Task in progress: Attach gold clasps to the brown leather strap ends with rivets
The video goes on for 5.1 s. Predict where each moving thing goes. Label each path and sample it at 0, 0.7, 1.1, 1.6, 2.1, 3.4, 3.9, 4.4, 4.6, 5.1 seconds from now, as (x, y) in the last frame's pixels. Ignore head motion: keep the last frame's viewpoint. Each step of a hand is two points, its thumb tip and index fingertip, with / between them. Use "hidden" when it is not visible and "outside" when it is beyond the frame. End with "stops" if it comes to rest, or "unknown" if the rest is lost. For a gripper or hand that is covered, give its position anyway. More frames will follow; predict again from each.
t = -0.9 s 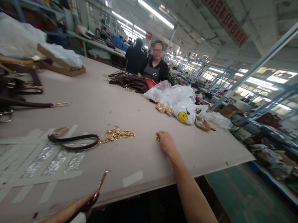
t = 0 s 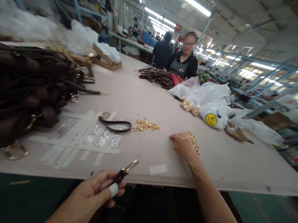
brown leather strap with gold clasp: (118, 178) (121, 171) (116, 176) (119, 180) (119, 189) hidden hidden hidden hidden hidden
brown leather strap with gold clasp: (115, 125) (115, 125) (115, 125) (115, 125) (115, 125) (115, 128) (82, 161) (89, 158) (82, 161) (88, 173)
left hand: (121, 186)/(120, 178) (125, 177)/(127, 172) (122, 180)/(128, 175) (121, 185)/(130, 176) (122, 193)/(123, 196) (105, 122)/(105, 124) (95, 139)/(96, 129) (87, 166)/(98, 155) (84, 166)/(97, 156) (91, 180)/(99, 169)
right hand: (174, 140)/(169, 139) (134, 174)/(130, 177) (130, 176)/(125, 182) (128, 179)/(133, 176) (128, 199)/(131, 180) (184, 178)/(182, 170) (129, 135)/(127, 134) (133, 130)/(133, 132) (137, 134)/(135, 137) (135, 128)/(131, 126)

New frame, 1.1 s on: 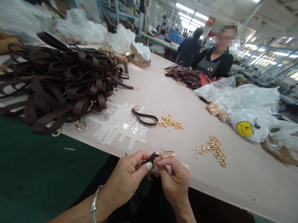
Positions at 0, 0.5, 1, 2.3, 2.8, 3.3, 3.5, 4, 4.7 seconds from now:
brown leather strap with gold clasp: (149, 160) (151, 164) (151, 171) hidden hidden hidden hidden hidden hidden
brown leather strap with gold clasp: (145, 118) (145, 118) (145, 118) (145, 119) (123, 140) (127, 140) (123, 140) (127, 151) (124, 147)
left hand: (153, 165)/(158, 162) (153, 168)/(160, 163) (155, 175)/(155, 178) (138, 112)/(137, 114) (134, 125)/(134, 117) (127, 145)/(134, 139) (125, 145)/(133, 139) (131, 157)/(135, 150) (128, 149)/(131, 143)
right hand: (160, 163)/(157, 166) (158, 165)/(163, 164) (159, 182)/(159, 167) (209, 181)/(207, 173) (156, 127)/(154, 126) (159, 124)/(158, 126) (163, 128)/(160, 130) (162, 122)/(158, 119) (153, 126)/(152, 127)

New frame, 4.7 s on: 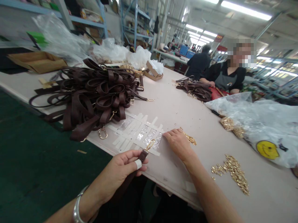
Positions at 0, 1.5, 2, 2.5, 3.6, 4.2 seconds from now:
brown leather strap with gold clasp: (141, 159) (155, 165) (169, 173) (164, 177) (165, 174) (163, 177)
left hand: (146, 161)/(147, 155) (153, 170)/(160, 161) (162, 175)/(163, 165) (162, 176)/(161, 165) (167, 178)/(170, 176) (161, 180)/(168, 179)
right hand: (166, 138)/(164, 139) (159, 169)/(161, 164) (176, 174)/(178, 171) (218, 179)/(211, 174) (173, 182)/(170, 183) (173, 183)/(171, 184)

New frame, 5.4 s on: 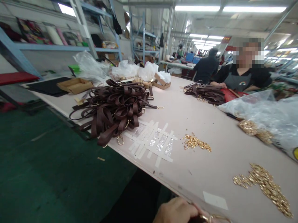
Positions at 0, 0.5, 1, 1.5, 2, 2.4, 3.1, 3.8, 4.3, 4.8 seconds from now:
brown leather strap with gold clasp: (151, 107) (151, 107) (156, 107) (160, 111) (168, 152) (169, 161) (165, 161) (171, 160) (171, 165) (177, 174)
left hand: outside/(197, 222) (155, 116)/(159, 113) (156, 110)/(156, 105) (160, 115)/(158, 111) (171, 150)/(180, 146) (172, 166)/(173, 158) (169, 168)/(170, 160) (172, 169)/(177, 158) (171, 171)/(175, 161) (171, 180)/(176, 168)

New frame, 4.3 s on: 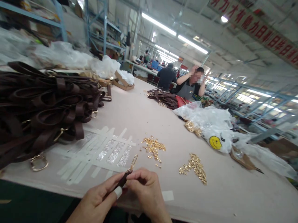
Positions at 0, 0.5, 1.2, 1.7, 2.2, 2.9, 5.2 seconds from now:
brown leather strap with gold clasp: (123, 180) (130, 190) (132, 193) (134, 194) (135, 193) (132, 197) hidden
left hand: (123, 186)/(130, 172) (122, 198)/(130, 180) (133, 202)/(133, 191) (136, 203)/(139, 190) (137, 201)/(142, 192) (131, 203)/(140, 195) (86, 135)/(101, 132)
right hand: (127, 183)/(127, 181) (135, 189)/(140, 187) (184, 173)/(179, 171) (185, 174)/(181, 172) (150, 196)/(149, 196) (141, 198)/(145, 195) unknown

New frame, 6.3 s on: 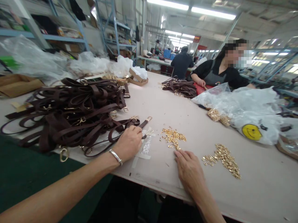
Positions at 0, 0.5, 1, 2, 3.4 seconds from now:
brown leather strap with gold clasp: (139, 129) (155, 161) (156, 172) (156, 181) (158, 180)
left hand: (142, 140)/(143, 141) (156, 167)/(162, 158) (156, 180)/(165, 168) (157, 188)/(159, 175) (158, 186)/(167, 181)
right hand: (179, 159)/(175, 152) (165, 168)/(165, 166) (159, 177)/(158, 177) (210, 165)/(204, 161) (168, 184)/(167, 185)

